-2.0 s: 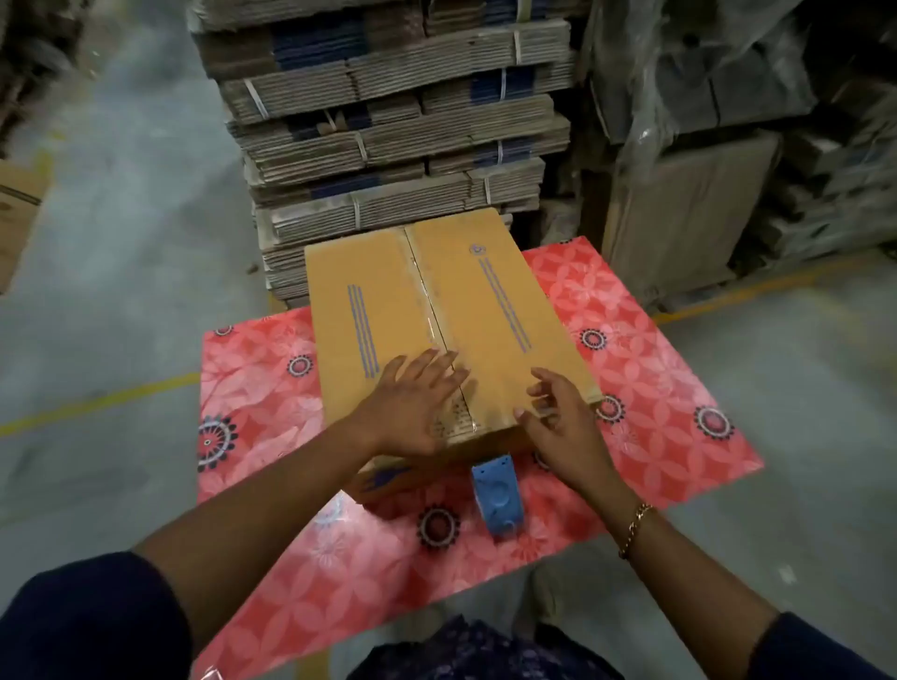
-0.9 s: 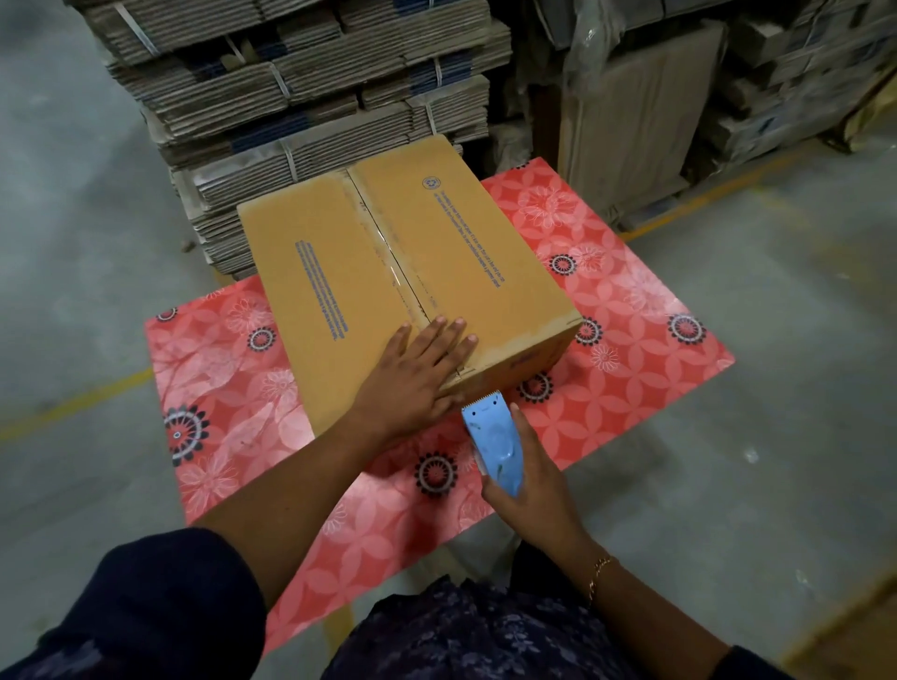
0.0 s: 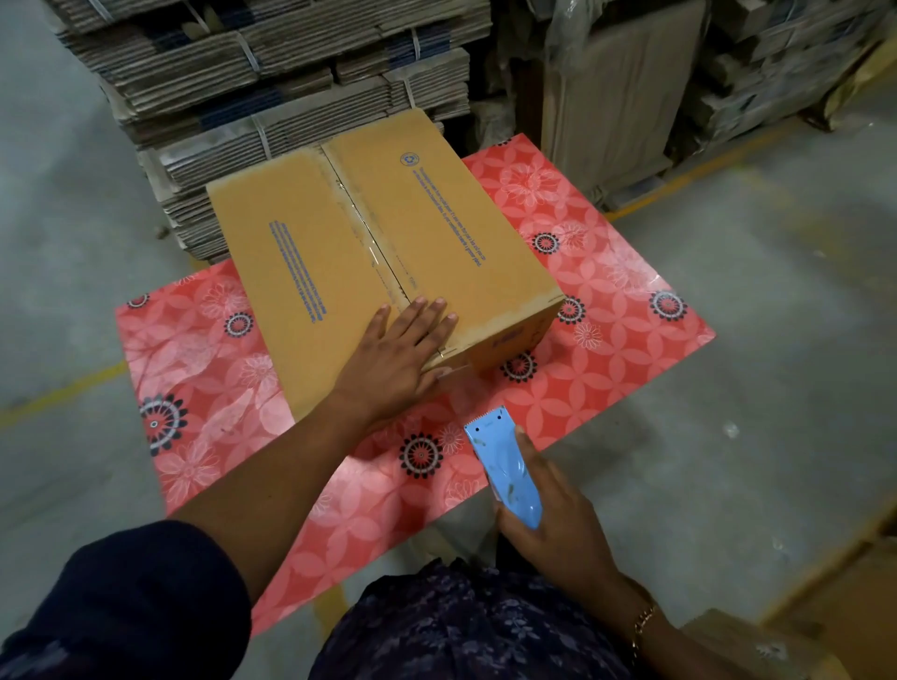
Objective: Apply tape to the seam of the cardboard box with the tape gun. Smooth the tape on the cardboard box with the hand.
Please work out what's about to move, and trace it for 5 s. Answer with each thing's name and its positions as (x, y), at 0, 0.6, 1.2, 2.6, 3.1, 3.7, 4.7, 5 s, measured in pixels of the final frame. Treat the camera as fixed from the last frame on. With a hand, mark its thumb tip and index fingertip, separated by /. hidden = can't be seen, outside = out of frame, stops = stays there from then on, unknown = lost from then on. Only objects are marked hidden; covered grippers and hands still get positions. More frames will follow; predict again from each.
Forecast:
blue tape dispenser with clear tape roll: (506, 470) (499, 438) (508, 418) (610, 347) (608, 326) (609, 315) stops
left hand: (448, 364)/(447, 315) (448, 366)/(447, 315) (447, 366)/(448, 315) (447, 366)/(448, 313) (443, 353)/(441, 300) (441, 350)/(441, 300) (409, 377)/(410, 307) (450, 380)/(439, 391)
right hand: (496, 507)/(519, 423) (469, 425)/(497, 421) (477, 421)/(479, 415) (605, 382)/(607, 333) (605, 371)/(596, 326) (465, 354)/(462, 359) (461, 362)/(460, 364) (463, 367)/(460, 363)

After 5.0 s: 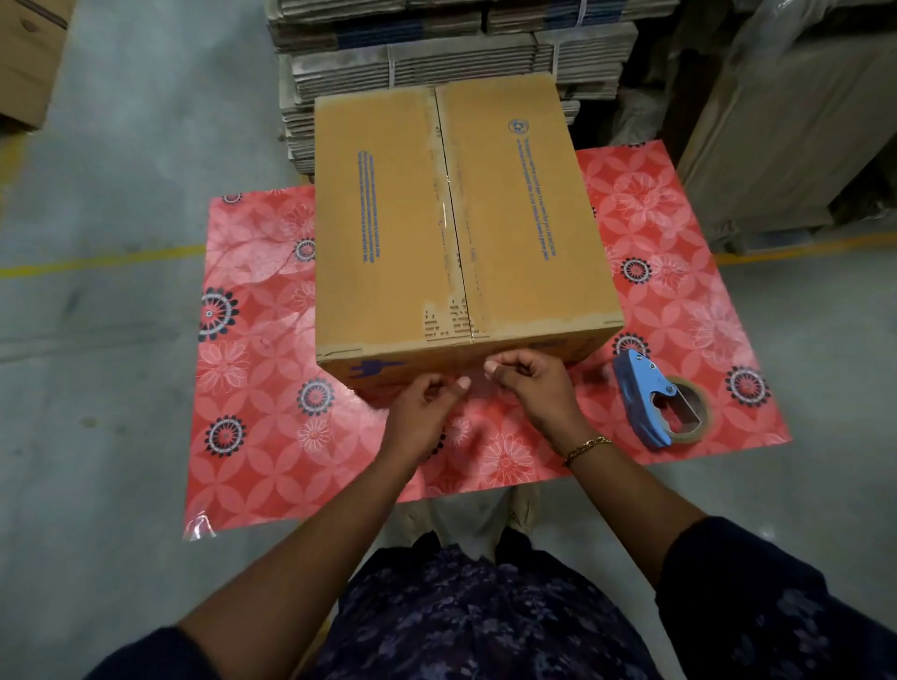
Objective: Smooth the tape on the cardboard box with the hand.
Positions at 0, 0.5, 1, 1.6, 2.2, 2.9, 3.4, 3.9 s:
left hand: (471, 381)/(459, 386) (467, 368)/(467, 383) (466, 358)/(469, 375) (439, 372)/(437, 386) (460, 351)/(435, 288) (476, 345)/(436, 294) (465, 349)/(434, 292) (457, 365)/(434, 293)
right hand: (491, 372)/(490, 367) (489, 368)/(493, 366) (483, 372)/(497, 384) (478, 346)/(494, 296) (484, 349)/(494, 294) (503, 354)/(493, 296) (482, 342)/(493, 296) (485, 359)/(495, 299)

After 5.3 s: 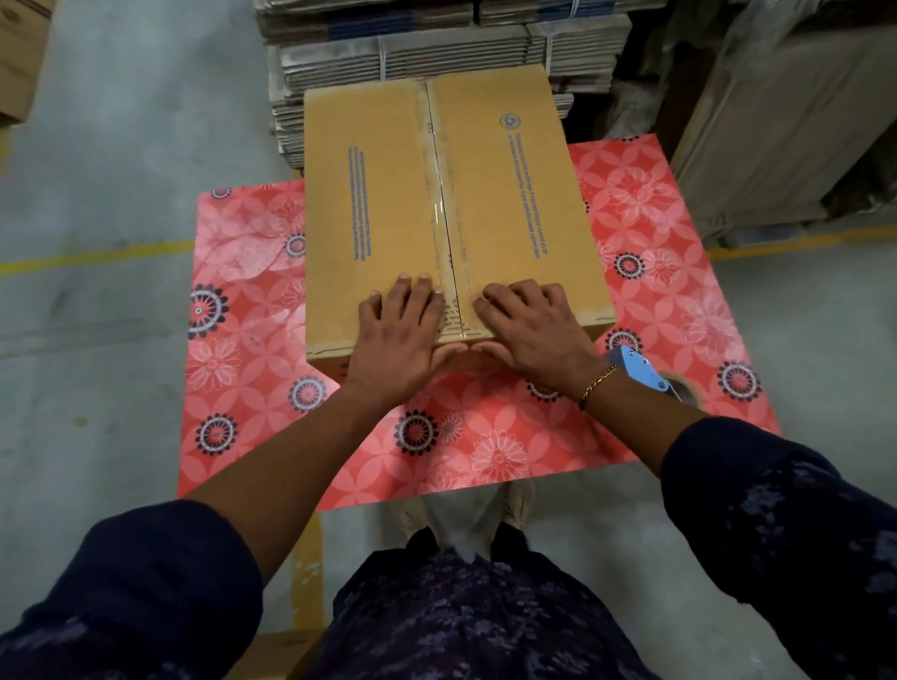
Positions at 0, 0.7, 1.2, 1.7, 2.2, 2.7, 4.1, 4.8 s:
blue tape dispenser with clear tape roll: (648, 379) (648, 379) (648, 379) (648, 379) (648, 379) (654, 393) (514, 243) (399, 188)
left hand: (459, 341)/(429, 295) (465, 346)/(438, 267) (460, 346)/(439, 263) (460, 361)/(439, 277) (439, 356)/(441, 276) (449, 381)/(427, 317) (449, 184)/(521, 206) (296, 105)/(396, 117)
right hand: (481, 344)/(485, 298) (469, 342)/(458, 276) (485, 351)/(469, 324) (479, 360)/(482, 287) (501, 342)/(477, 286) (622, 408)/(687, 367) (514, 315)/(566, 139) (482, 301)/(458, 315)

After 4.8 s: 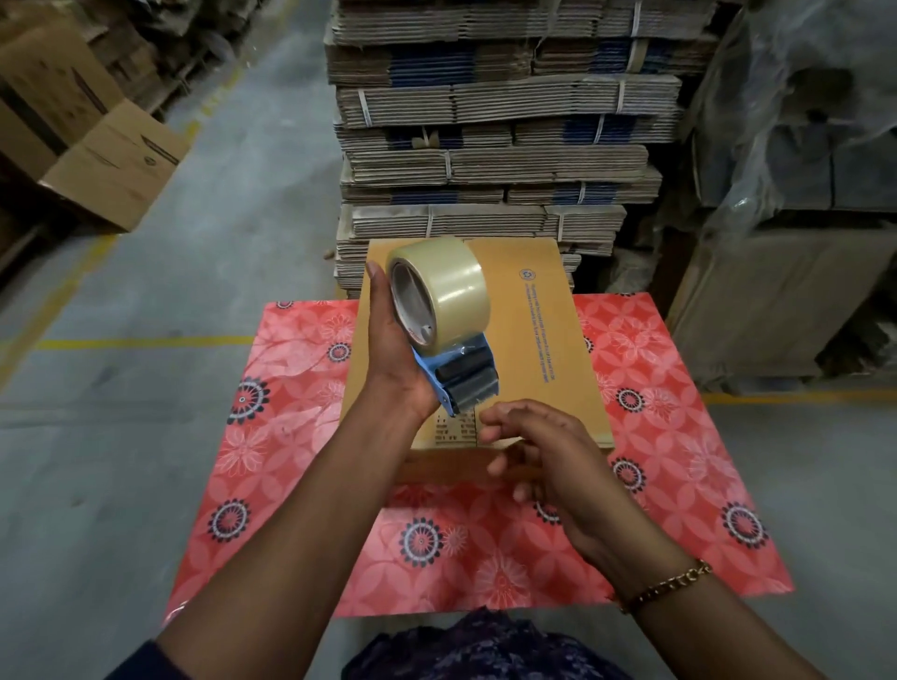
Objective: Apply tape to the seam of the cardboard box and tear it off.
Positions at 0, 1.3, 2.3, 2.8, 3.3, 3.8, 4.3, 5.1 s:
blue tape dispenser with clear tape roll: (443, 322) (441, 305) (512, 372) (549, 383) (521, 377) (510, 389) stops
left hand: (382, 265)/(445, 274) (370, 258)/(444, 280) (481, 327)/(493, 339) (545, 365)/(516, 364) (492, 386)/(496, 377) (474, 443)/(481, 425) (498, 465)/(498, 462) (505, 479)/(505, 476)
right hand: (499, 413)/(479, 422) (510, 418)/(506, 442) (529, 464)/(521, 481) (527, 466)/(522, 490) (522, 467)/(516, 491) (519, 471)/(513, 503) (524, 467)/(508, 495) (556, 490)/(556, 475)

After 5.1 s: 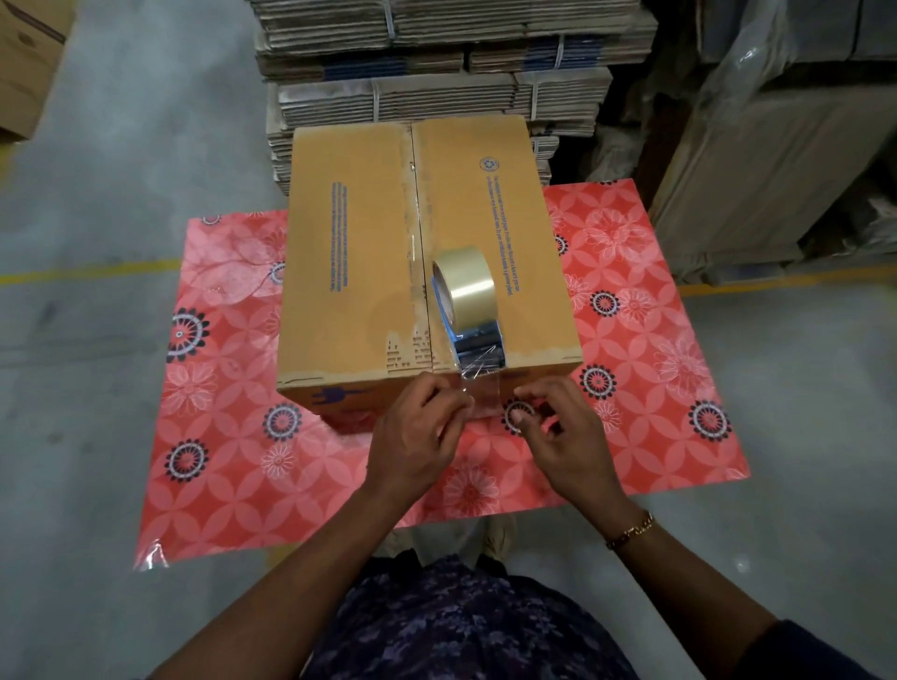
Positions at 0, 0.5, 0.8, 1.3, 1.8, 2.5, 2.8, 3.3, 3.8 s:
left hand: (463, 407)/(463, 403) (475, 407)/(471, 404) (477, 407)/(472, 405) (473, 423)/(445, 368) (486, 412)/(483, 407) (481, 398)/(479, 405) (479, 400)/(476, 406) (490, 394)/(474, 404) (487, 397)/(459, 402)
right hand: (518, 413)/(518, 398) (505, 414)/(505, 407) (508, 410)/(508, 386) (516, 404)/(512, 402) (516, 408)/(515, 401) (515, 393)/(515, 393) (510, 396)/(511, 400) (508, 392)/(513, 396) (508, 394)/(522, 364)

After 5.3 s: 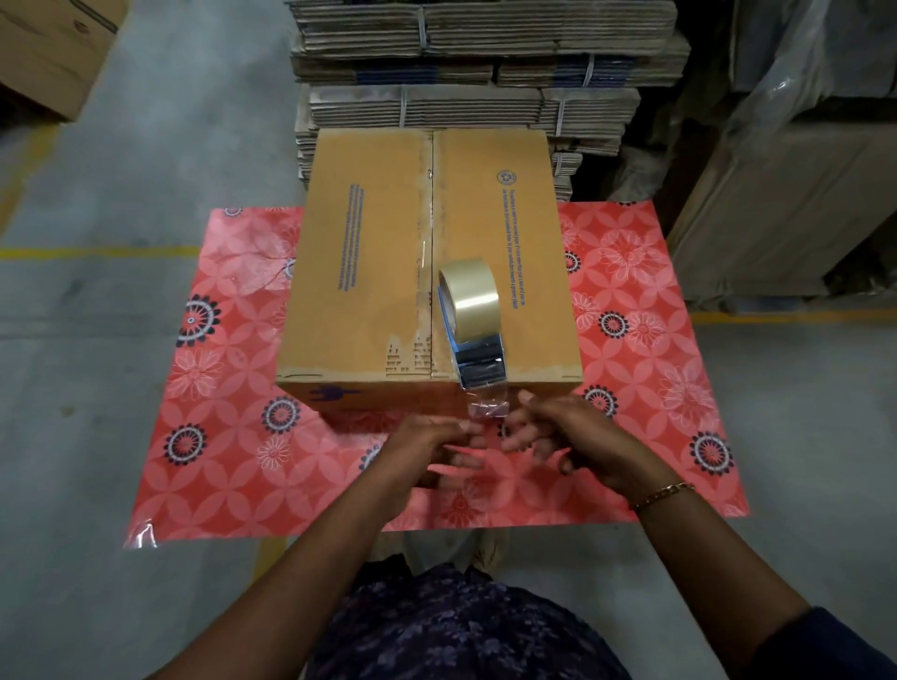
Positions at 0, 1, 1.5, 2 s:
blue tape dispenser with clear tape roll: (472, 320) (501, 313) (680, 328) (654, 356)
left hand: (469, 425)/(481, 432) (490, 304)/(516, 304) (675, 311)/(707, 328) (681, 328)/(671, 356)
right hand: (521, 394)/(508, 426) (523, 296)/(497, 300) (706, 325)/(673, 322) (670, 339)/(642, 353)

